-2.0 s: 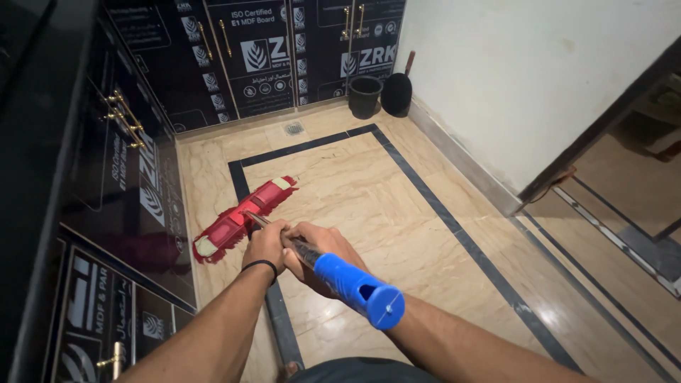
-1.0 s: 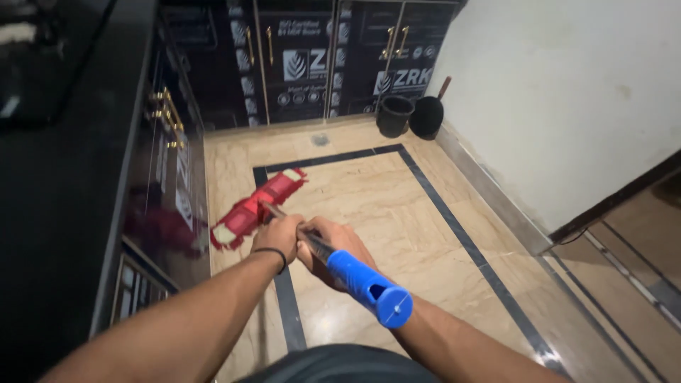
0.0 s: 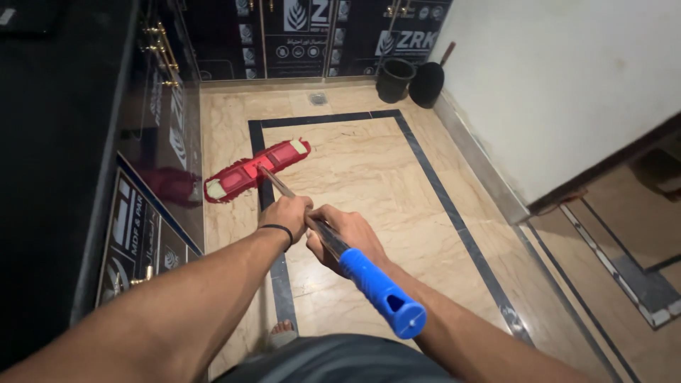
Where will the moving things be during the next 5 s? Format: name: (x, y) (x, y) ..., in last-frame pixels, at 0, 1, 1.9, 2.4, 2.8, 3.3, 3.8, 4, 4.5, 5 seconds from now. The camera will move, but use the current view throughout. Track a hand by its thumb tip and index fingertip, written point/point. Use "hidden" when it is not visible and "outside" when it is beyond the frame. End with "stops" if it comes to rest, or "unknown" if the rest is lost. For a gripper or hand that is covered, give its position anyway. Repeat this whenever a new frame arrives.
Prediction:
red flat mop with blue grip: (314, 223) (299, 206) (301, 162) (315, 210) (320, 223) (343, 217) (352, 202) (350, 198) (344, 178) (338, 195)
left hand: (307, 216)/(310, 208) (295, 207)/(300, 194) (297, 166)/(301, 158) (308, 208)/(312, 201) (316, 217)/(322, 203) (341, 182)/(351, 194) (347, 180)/(352, 181) (350, 172)/(350, 175) (339, 155)/(346, 156) (333, 173)/(344, 171)
right hand: (313, 236)/(312, 220) (290, 217)/(296, 198) (290, 162)/(295, 152) (307, 223)/(311, 207) (306, 242)/(309, 225) (336, 230)/(335, 213) (338, 214)/(340, 200) (332, 205)/(338, 194) (328, 182)/(333, 171) (323, 207)/(329, 197)

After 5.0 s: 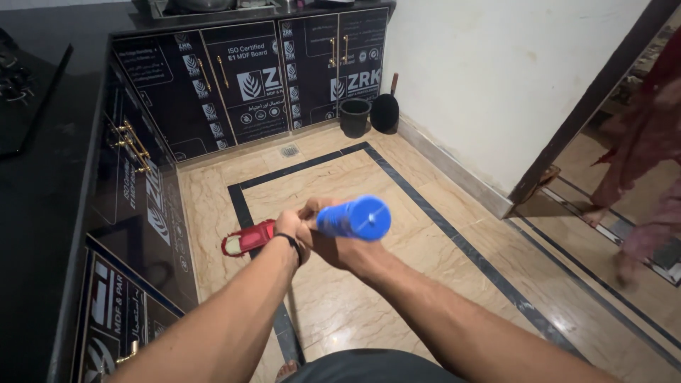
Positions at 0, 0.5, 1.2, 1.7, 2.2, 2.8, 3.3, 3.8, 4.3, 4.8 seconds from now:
red flat mop with blue grip: (315, 222) (335, 253) (315, 234) (290, 208) (286, 207) (309, 221) (332, 253) (328, 275) (307, 256) (277, 211)
left hand: (309, 208)/(318, 204) (323, 241)/(325, 227) (310, 232)/(308, 227) (286, 212)/(285, 203) (283, 208)/(280, 201) (304, 226)/(299, 216) (324, 252)/(317, 241) (319, 275)/(316, 258) (301, 254)/(297, 245) (279, 217)/(273, 204)
right hand: (298, 229)/(302, 221) (325, 261)/(328, 247) (305, 237)/(307, 226) (280, 208)/(282, 197) (276, 206)/(274, 195) (302, 227)/(303, 213) (321, 264)/(326, 245) (320, 292)/(324, 267) (299, 264)/(302, 244) (272, 209)/(271, 198)

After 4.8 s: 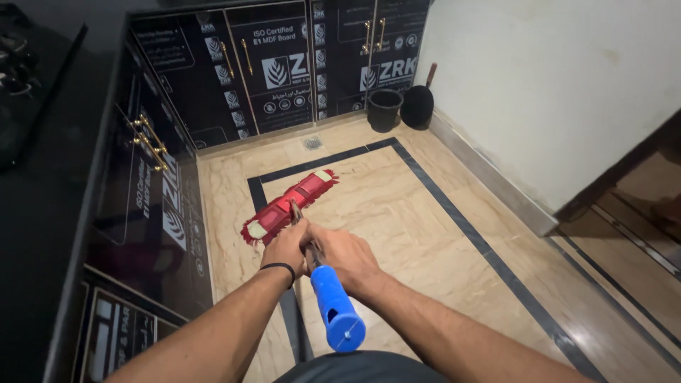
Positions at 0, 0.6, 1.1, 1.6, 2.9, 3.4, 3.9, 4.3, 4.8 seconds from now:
red flat mop with blue grip: (312, 252) (300, 214) (321, 238) (349, 309) (304, 271) (311, 205) (358, 214) (418, 253) (449, 291)
left hand: (312, 251)/(305, 235) (296, 219)/(294, 206) (312, 244)/(311, 222) (334, 299)/(332, 282) (301, 266)/(298, 243) (309, 201)/(309, 194) (351, 215)/(355, 207) (405, 245)/(404, 243) (433, 269)/(428, 270)
right hand: (308, 262)/(307, 244) (288, 219)/(292, 205) (313, 248)/(314, 234) (343, 339)/(342, 312) (295, 287)/(295, 268) (295, 211)/(298, 198) (350, 221)/(354, 212) (415, 267)/(419, 252) (461, 304)/(456, 285)

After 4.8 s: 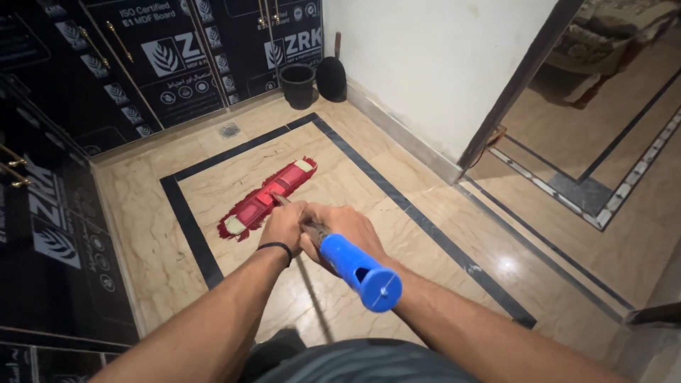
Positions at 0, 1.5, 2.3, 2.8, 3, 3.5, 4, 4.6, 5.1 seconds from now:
red flat mop with blue grip: (313, 231) (284, 150) (342, 175) (378, 196) (383, 199) (372, 161) (351, 142) (339, 129) (361, 143)
left hand: (308, 217)/(306, 218) (279, 152)/(279, 148) (332, 176)/(328, 175) (362, 197)/(359, 192) (366, 197)/(362, 191) (358, 158)/(355, 161) (337, 139)/(336, 141) (328, 132)/(326, 132) (348, 149)/(344, 145)
right hand: (304, 237)/(301, 221) (263, 142)/(268, 135) (330, 169)/(333, 163) (375, 193)/(375, 188) (380, 196)/(383, 189) (360, 150)/(370, 157) (336, 127)/(347, 132) (324, 114)/(332, 117) (353, 130)/(361, 128)

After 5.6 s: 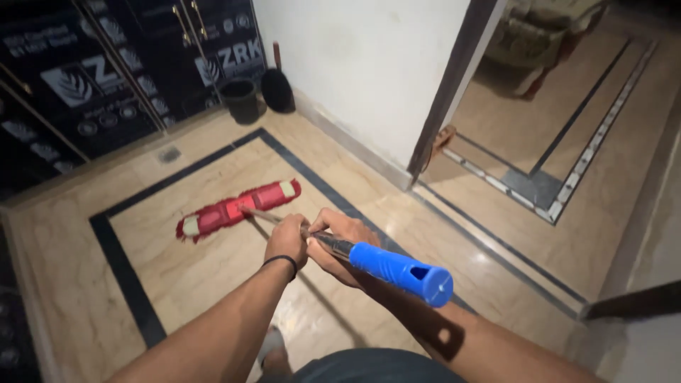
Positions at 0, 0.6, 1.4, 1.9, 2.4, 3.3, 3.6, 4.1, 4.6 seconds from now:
red flat mop with blue grip: (320, 238) (338, 264) (304, 192) (305, 172) (349, 176) (401, 184) (378, 175) (336, 126) (324, 109)
left hand: (307, 236)/(305, 228) (320, 257)/(322, 244) (296, 202)/(296, 190) (296, 178)/(295, 171) (332, 186)/(331, 180) (384, 195)/(381, 186) (362, 181)/(361, 172) (327, 139)/(328, 129) (318, 124)/(317, 114)
right hand: (309, 243)/(316, 234) (336, 271)/(340, 255) (295, 186)/(300, 177) (296, 161)/(299, 155) (350, 167)/(349, 162) (413, 176)/(413, 173) (385, 167)/(386, 158) (333, 112)/(338, 106) (318, 94)/(322, 92)

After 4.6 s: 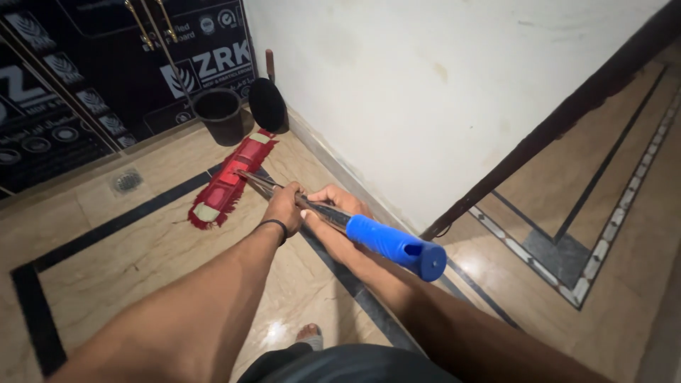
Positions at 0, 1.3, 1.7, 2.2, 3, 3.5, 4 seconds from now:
red flat mop with blue grip: (314, 207) (510, 342) (464, 294) (392, 206) (367, 190) (474, 289) outside
left hand: (305, 211)/(303, 194) (462, 312)/(457, 302) (432, 276)/(425, 273) (377, 207)/(369, 200) (351, 198)/(345, 190) (441, 279)/(428, 271) outside
right hand: (306, 214)/(312, 203) outside/(549, 377) (498, 328)/(498, 323) (399, 213)/(404, 209) (372, 196)/(379, 192) (504, 327)/(507, 315) outside

